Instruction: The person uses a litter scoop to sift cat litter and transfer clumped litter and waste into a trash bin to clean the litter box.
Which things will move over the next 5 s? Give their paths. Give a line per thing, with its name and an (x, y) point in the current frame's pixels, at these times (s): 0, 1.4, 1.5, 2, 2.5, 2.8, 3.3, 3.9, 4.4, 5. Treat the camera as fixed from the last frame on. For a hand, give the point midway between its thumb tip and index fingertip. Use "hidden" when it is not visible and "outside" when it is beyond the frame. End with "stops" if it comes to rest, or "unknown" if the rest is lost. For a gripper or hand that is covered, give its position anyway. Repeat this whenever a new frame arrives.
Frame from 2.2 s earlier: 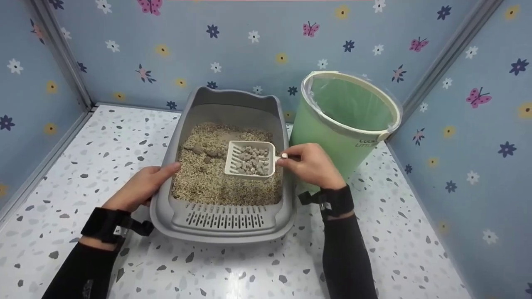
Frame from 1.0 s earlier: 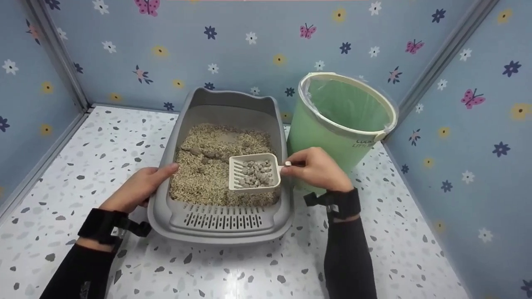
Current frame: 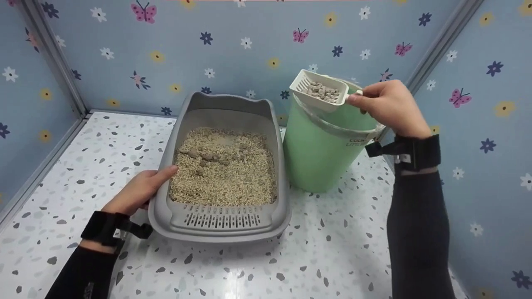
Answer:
white slotted litter scoop: (320, 90) (329, 93) (328, 93) (331, 92) (315, 79) (277, 99) (255, 143) (261, 149) (260, 147) (255, 149)
right hand: (343, 103) (358, 97) (358, 95) (359, 100) (340, 88) (301, 101) (266, 124) (258, 123) (259, 123) (254, 121)

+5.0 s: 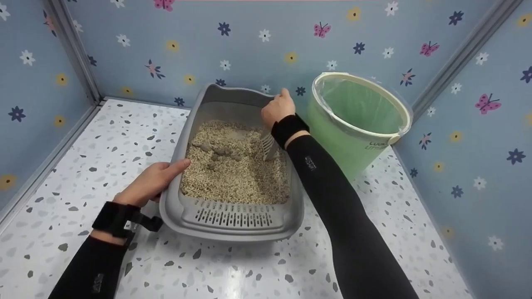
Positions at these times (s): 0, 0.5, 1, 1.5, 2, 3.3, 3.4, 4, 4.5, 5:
white slotted litter scoop: (269, 146) (262, 141) (254, 142) (240, 154) (230, 154) (212, 140) (211, 140) (212, 134) (214, 129) (227, 119)
bunch of gray litter clumps: (218, 150) (218, 150) (218, 150) (215, 151) (210, 148) (207, 133) (209, 135) (216, 133) (220, 127) (235, 120)
right hand: (269, 117) (265, 116) (263, 123) (253, 144) (241, 148) (227, 139) (227, 139) (229, 136) (231, 135) (247, 129)

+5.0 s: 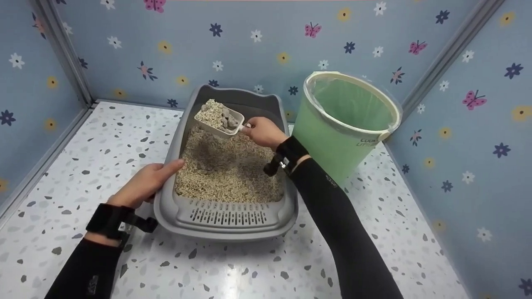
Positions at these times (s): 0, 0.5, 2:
white slotted litter scoop: (220, 119) (233, 111) (250, 137)
bunch of gray litter clumps: (229, 120) (241, 112) (259, 136)
right hand: (240, 129) (252, 126) (271, 149)

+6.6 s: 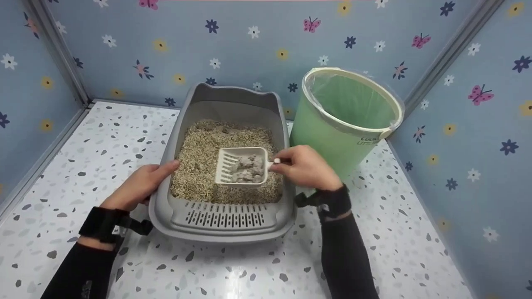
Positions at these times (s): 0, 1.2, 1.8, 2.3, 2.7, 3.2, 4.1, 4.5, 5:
white slotted litter scoop: hidden (245, 165) (265, 162) (255, 163) (264, 168) (263, 166) (243, 158) (269, 119) (325, 77)
bunch of gray litter clumps: hidden (250, 167) (270, 165) (259, 166) (267, 170) (267, 169) (248, 162) (274, 123) (327, 80)

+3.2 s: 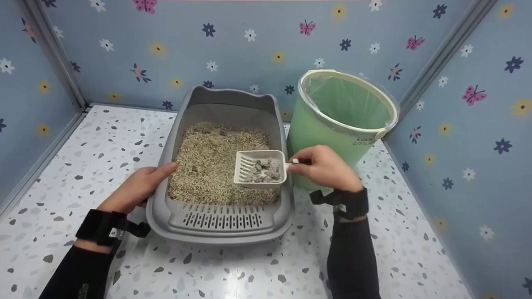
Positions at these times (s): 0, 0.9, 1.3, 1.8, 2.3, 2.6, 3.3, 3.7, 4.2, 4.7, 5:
white slotted litter scoop: (261, 168) (241, 160) (266, 121) (321, 78) (341, 84) (343, 83) (344, 81) (339, 85) (342, 76) (323, 68) (295, 81)
bunch of gray litter clumps: (264, 170) (246, 163) (272, 125) (323, 82) (343, 90) (345, 88) hidden hidden hidden hidden hidden
right hand: (276, 165) (267, 162) (292, 133) (340, 96) (356, 100) (360, 98) (375, 95) (370, 94) (373, 95) (344, 92) (317, 102)

